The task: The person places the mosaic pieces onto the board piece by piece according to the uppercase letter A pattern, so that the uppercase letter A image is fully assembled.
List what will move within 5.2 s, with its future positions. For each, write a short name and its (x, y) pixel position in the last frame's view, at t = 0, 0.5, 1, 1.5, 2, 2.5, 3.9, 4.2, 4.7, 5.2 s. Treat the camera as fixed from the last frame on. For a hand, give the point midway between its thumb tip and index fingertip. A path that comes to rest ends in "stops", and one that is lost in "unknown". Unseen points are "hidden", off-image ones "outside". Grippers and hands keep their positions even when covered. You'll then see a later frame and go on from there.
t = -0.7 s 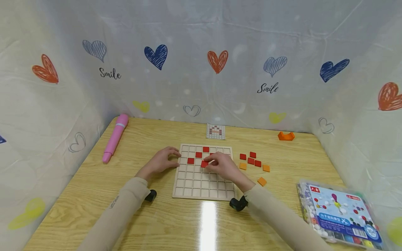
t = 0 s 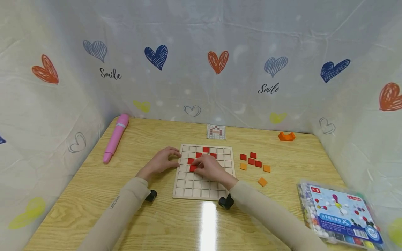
red square mosaic tile: (258, 164) (258, 164) (258, 164) (258, 164) (258, 164) hidden (258, 163) (258, 163) (254, 157) (245, 155)
right hand: (192, 169) (189, 169) (189, 168) (201, 162) (231, 159) (256, 157) (256, 165) (256, 164) (253, 158) (243, 155)

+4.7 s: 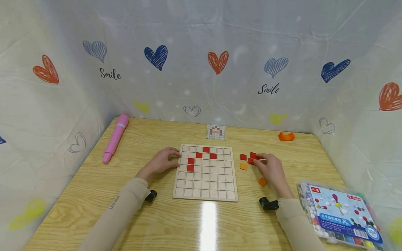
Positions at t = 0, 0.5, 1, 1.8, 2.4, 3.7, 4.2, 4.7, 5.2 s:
red square mosaic tile: (254, 158) (245, 155) (232, 157) (201, 175) (193, 176) (189, 176) stops
right hand: (253, 158) (243, 155) (231, 157) (199, 174) (191, 176) (187, 176) (188, 175) (216, 163) (247, 153)

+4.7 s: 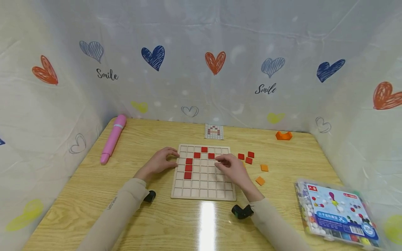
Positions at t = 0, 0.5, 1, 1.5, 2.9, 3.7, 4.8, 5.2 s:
red square mosaic tile: (249, 160) (249, 160) (249, 160) (249, 160) (248, 159) (233, 157) (219, 163) (219, 163)
right hand: (214, 162) (245, 153) (251, 157) (249, 159) (249, 159) (232, 157) (218, 162) (218, 163)

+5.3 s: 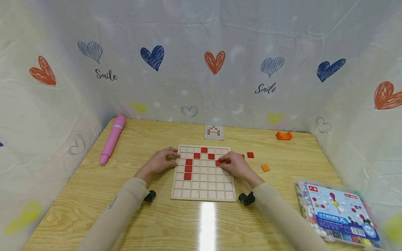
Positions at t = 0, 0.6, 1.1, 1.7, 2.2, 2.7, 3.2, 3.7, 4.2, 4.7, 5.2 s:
red square mosaic tile: (251, 155) (251, 155) (251, 155) (251, 155) (250, 155) (250, 155) (250, 155) (250, 155) (251, 155) (248, 155) (239, 158)
right hand: (218, 163) (226, 154) (247, 147) (253, 149) (251, 152) (250, 153) (248, 155) (248, 156) (248, 156) (246, 155) (237, 159)

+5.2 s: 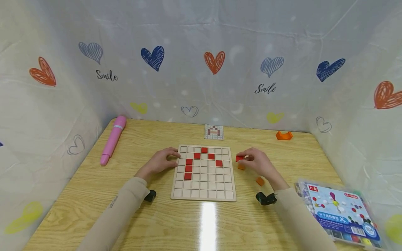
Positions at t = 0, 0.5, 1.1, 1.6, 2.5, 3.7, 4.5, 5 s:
red square mosaic tile: (239, 158) (228, 164) (220, 170) stops
right hand: (237, 159) (227, 164) (219, 171) (218, 171) (220, 167) (242, 155) stops

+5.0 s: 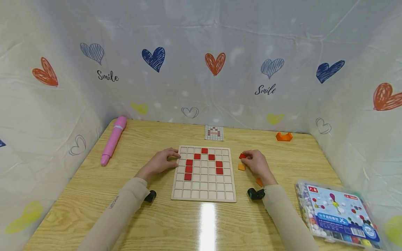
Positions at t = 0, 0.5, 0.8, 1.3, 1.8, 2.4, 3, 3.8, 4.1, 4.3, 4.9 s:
red square mosaic tile: (242, 156) (243, 156) (243, 155) (240, 153) (228, 170) (221, 178) stops
right hand: (241, 156) (242, 157) (242, 155) (238, 154) (228, 170) (221, 178) (219, 179) (221, 178) (237, 171) (249, 172) (263, 182)

